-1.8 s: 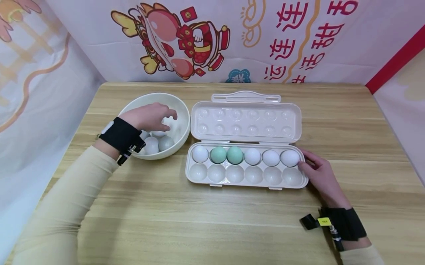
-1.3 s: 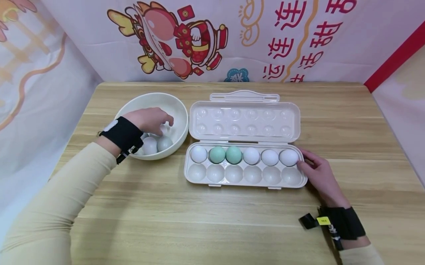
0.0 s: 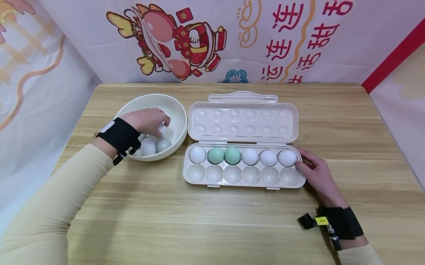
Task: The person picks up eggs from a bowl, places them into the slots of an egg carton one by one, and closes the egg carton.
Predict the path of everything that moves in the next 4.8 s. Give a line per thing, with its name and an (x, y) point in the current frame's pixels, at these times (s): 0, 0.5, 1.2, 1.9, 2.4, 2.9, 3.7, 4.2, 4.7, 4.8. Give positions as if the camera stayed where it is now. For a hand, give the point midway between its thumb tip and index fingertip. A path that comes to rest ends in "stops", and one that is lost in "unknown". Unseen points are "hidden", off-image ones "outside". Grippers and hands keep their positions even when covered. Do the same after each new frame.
white egg: (161, 129) (162, 125) (167, 125) (177, 127) (192, 133) (212, 145) (239, 154) (264, 165) (285, 169) (288, 170)
left hand: (161, 132) (163, 129) (168, 128) (178, 130) (194, 137) (212, 147) (240, 156) (261, 167) (284, 172) (287, 171)

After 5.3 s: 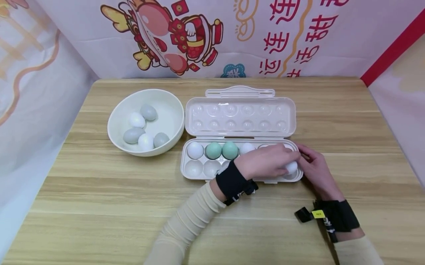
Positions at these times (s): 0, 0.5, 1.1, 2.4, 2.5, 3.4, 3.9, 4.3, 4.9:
left hand: (289, 167) (291, 169) (290, 168) (242, 128) (228, 121) (178, 115) (164, 122) (160, 135) (159, 142)

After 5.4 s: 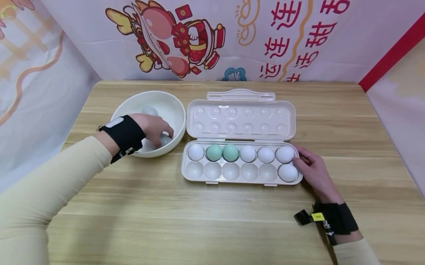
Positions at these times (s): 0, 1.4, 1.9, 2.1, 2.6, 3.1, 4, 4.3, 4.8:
grey egg: (165, 140) (172, 129) (179, 128) (186, 126) (208, 132) (221, 141) hidden hidden (270, 176)
left hand: (162, 143) (170, 132) (178, 130) (185, 129) (208, 133) (220, 142) (255, 157) (267, 163) (267, 172)

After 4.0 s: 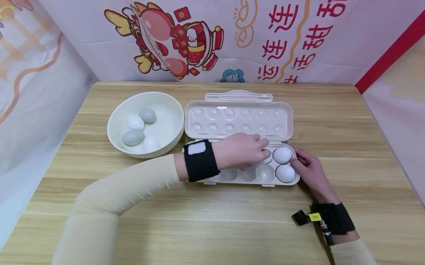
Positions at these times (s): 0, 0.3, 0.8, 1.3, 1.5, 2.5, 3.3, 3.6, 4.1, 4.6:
left hand: (253, 158) (264, 163) (265, 173) (268, 171) (268, 171) (262, 168) (224, 146) (209, 141) (187, 136) (171, 133)

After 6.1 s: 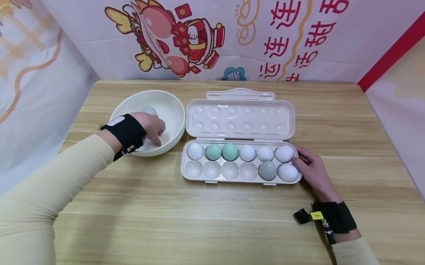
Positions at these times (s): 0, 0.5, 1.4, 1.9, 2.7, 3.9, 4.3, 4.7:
white egg: (150, 144) (153, 140) (162, 125) (170, 127) (199, 147) (250, 172) (251, 175) (251, 175)
left hand: (156, 141) (155, 140) (162, 126) (171, 128) (201, 148) (248, 169) (252, 169) (255, 170)

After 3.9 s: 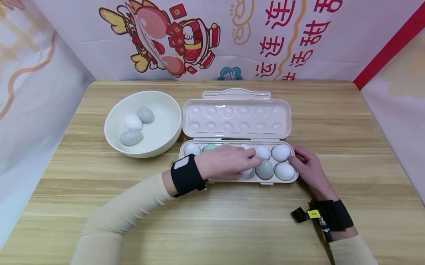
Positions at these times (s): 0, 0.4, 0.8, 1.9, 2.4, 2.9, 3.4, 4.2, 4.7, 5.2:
left hand: (245, 169) (249, 169) (252, 170) (235, 154) (210, 141) (189, 124) (169, 116) (155, 115) (148, 116) (152, 118)

